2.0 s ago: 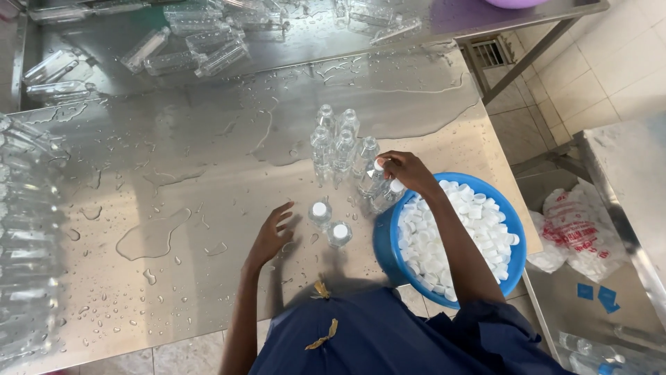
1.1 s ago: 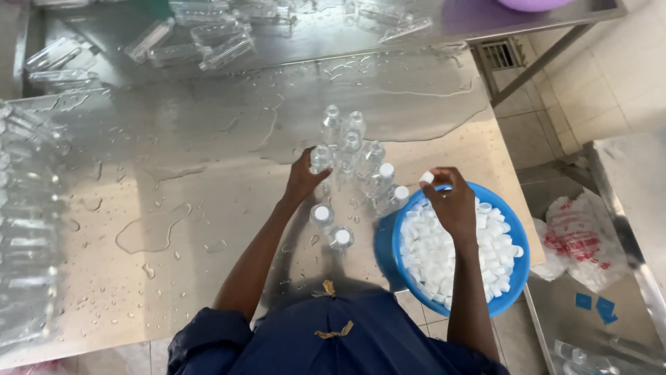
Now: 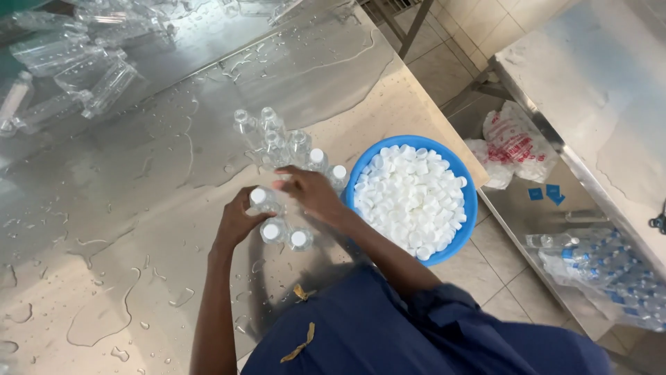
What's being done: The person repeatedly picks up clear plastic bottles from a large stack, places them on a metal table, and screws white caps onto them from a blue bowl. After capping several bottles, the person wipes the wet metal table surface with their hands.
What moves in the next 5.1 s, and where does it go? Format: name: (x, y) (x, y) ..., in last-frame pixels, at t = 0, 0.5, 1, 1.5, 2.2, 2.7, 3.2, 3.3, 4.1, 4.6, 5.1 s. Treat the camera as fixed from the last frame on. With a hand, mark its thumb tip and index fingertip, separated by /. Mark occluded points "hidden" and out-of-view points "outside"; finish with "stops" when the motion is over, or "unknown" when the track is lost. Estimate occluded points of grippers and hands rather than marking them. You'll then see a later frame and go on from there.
clear plastic bottle: (275, 149) (275, 149) (274, 149) (275, 168) (278, 180) (274, 180) (276, 187) stops
clear plastic bottle: (248, 128) (248, 128) (248, 128) (248, 128) (248, 128) (248, 128) (248, 128) (248, 128) (246, 165) (248, 167) (245, 174)
white bottle cap: hidden hidden hidden hidden (362, 182) (271, 172) (278, 175) (279, 177) (271, 178) stops
white bottle cap: hidden hidden hidden hidden hidden hidden hidden hidden hidden (297, 160) (244, 164)
left hand: (279, 213)/(261, 186) (245, 207)/(256, 179) (287, 153)/(268, 130) (283, 179)/(274, 151) (282, 195)/(277, 164) (283, 193)/(276, 163) (245, 150)/(237, 141) (256, 142)/(227, 119) (262, 175)/(244, 151) (265, 176)/(244, 151) (262, 184)/(245, 157)
right hand: (276, 183)/(274, 174) (381, 159)/(384, 151) (301, 124)/(297, 119) (298, 130)/(298, 132) (357, 187)/(361, 178) (270, 173)/(264, 163) (276, 182)/(276, 173) (278, 184)/(276, 176) (372, 182)/(371, 172) (296, 170)/(286, 146) (241, 175)/(236, 157)

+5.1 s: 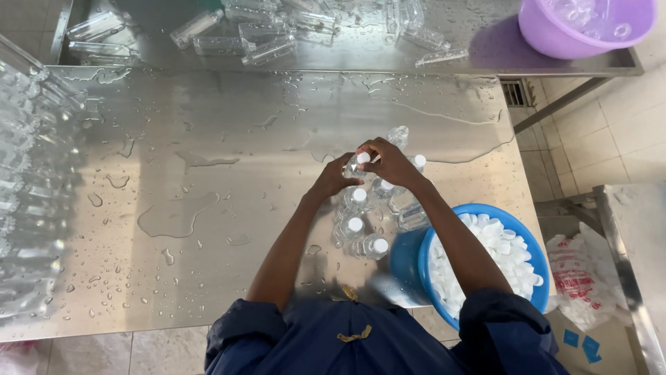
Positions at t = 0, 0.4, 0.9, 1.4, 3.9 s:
clear plastic bottle: (348, 229) (348, 229) (348, 229) (348, 229) (365, 250)
clear plastic bottle: (355, 167) (354, 169) (351, 173) (350, 180) (350, 180)
left hand: (362, 183)/(360, 154) (361, 185)/(358, 156) (355, 188)/(358, 161) (357, 159)/(368, 129) (380, 256)/(353, 229)
right hand: (358, 165)/(360, 149) (355, 160)/(356, 158) (440, 165)/(438, 153) (458, 226)/(467, 218) unknown

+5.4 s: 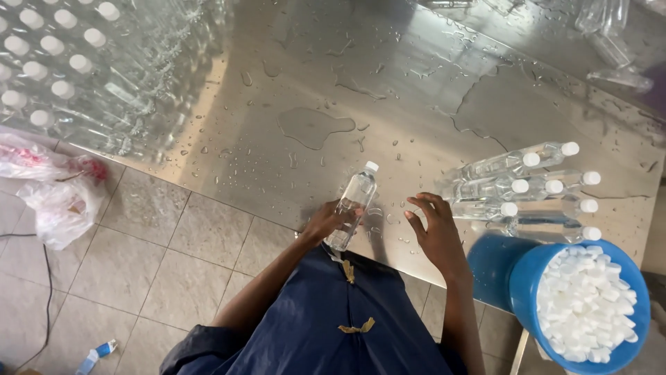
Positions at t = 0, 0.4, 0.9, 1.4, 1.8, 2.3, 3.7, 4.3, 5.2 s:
clear plastic bottle: (352, 206) (357, 205) (352, 222) (334, 245) (333, 230) (264, 181) (115, 133) stops
clear plastic bottle: (477, 211) (477, 211) (477, 211) (477, 211) (477, 211) (477, 211) (477, 211) (479, 212) (386, 223)
left hand: (358, 213)/(361, 207) (362, 225)/(362, 208) (358, 235)/(371, 224) (330, 245)/(356, 258) (339, 239)/(352, 228) (290, 181)/(273, 159) (149, 141)/(95, 153) (240, 155)/(197, 149) (429, 209)/(424, 210)
right hand: (407, 212)/(409, 198) (399, 195)/(394, 176) (426, 206)/(422, 185) (404, 247)/(411, 222) (393, 195)/(401, 214) (364, 175)/(369, 219) (374, 223)/(375, 234) (509, 202)/(528, 204) (466, 194)/(466, 183)

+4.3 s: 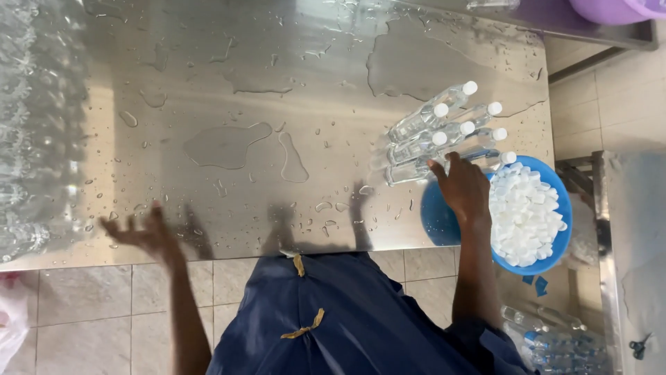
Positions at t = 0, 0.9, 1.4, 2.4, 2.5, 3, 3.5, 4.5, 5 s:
clear plastic bottle: (414, 171) (353, 202) (314, 200) (258, 261) (254, 251) (204, 206) (28, 200) outside outside
white bottle cap: (439, 139) (439, 139) (439, 139) (439, 139) (439, 139) (439, 139) (439, 139) (439, 139) (418, 160)
left hand: (155, 206)/(98, 219) (363, 195)/(361, 195) (322, 191)/(329, 192) (265, 260)/(305, 266) (271, 253)/(300, 249) (242, 206)/(216, 183) (79, 182)/(32, 199) (48, 242)/(55, 232) (78, 225)/(84, 223)
right hand: (431, 161)/(448, 155) (391, 168)/(389, 155) (359, 168)/(351, 155) (319, 244)/(329, 218) (304, 211)/(322, 207) (255, 163)/(282, 198) (276, 205)/(291, 219) (320, 202)/(326, 212) (427, 139)/(440, 134)

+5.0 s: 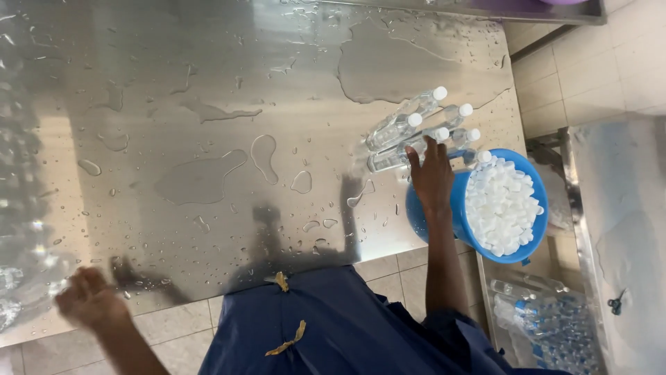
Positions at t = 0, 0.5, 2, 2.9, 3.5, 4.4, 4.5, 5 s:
clear plastic bottle: (398, 156) (348, 221) (238, 243) outside stops
clear plastic bottle: (391, 132) (391, 132) (391, 132) (391, 132) (391, 132) (359, 163) (357, 174) (285, 216)
white bottle cap: (406, 173) (382, 210) (250, 237) outside stops
white bottle cap: (414, 120) (414, 120) (414, 120) (414, 120) (414, 120) (379, 157) (373, 172) (292, 169)
left hand: (65, 286)/(71, 282) (330, 257)/(324, 187) (261, 249)/(253, 213) (71, 229)/(73, 219) (109, 240)/(110, 219) (315, 232)/(298, 194) (327, 235)/(312, 185) (296, 217)/(298, 208)
right hand: (410, 147)/(422, 140) (373, 212)/(373, 199) (285, 205)/(305, 224) (321, 213)/(331, 228) (330, 237)/(310, 245) (371, 158)/(380, 147) (362, 179)/(369, 167) (349, 182)/(348, 168)

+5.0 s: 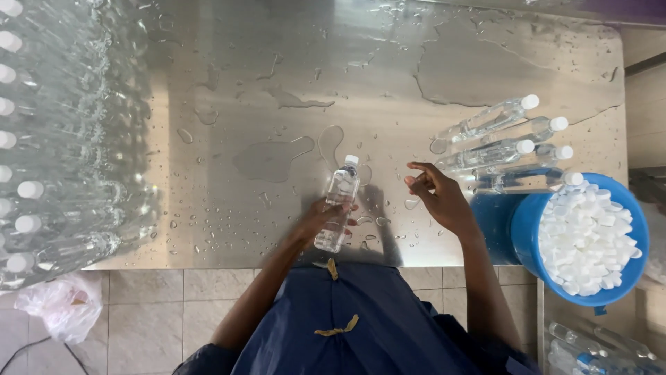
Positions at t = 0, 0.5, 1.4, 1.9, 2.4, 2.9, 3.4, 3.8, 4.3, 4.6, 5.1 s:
clear plastic bottle: (337, 205) (338, 208) (328, 248) (309, 227) (121, 175) (67, 176) stops
clear plastic bottle: (489, 120) (489, 120) (489, 120) (489, 120) (489, 120) (489, 120) (489, 120) (489, 120) (410, 172) (342, 239) (326, 240)
white bottle cap: (352, 160) (351, 162) (372, 217) (329, 219) (86, 167) (16, 171) stops
white bottle cap: (530, 102) (530, 102) (530, 102) (530, 102) (530, 102) (530, 102) (530, 102) (530, 102) (438, 166) (381, 197) (371, 215)
left hand: (348, 207)/(351, 200) (349, 208)/(352, 202) (333, 261)/(355, 243) (329, 231)/(330, 202) (187, 156)/(156, 158) (164, 164)/(170, 159) (146, 174)/(144, 159) (259, 181)/(263, 163) (363, 221)/(358, 173) (331, 248)/(363, 223) (319, 249)/(344, 218)
right hand: (407, 181)/(408, 167) (380, 188)/(378, 175) (379, 220)/(389, 212) (364, 193)/(375, 208) (372, 181)/(378, 210) (364, 201)/(369, 220) (391, 191)/(398, 200) (520, 108)/(540, 104) (429, 171)/(436, 160) (373, 211)/(367, 193) (364, 206)/(390, 233)

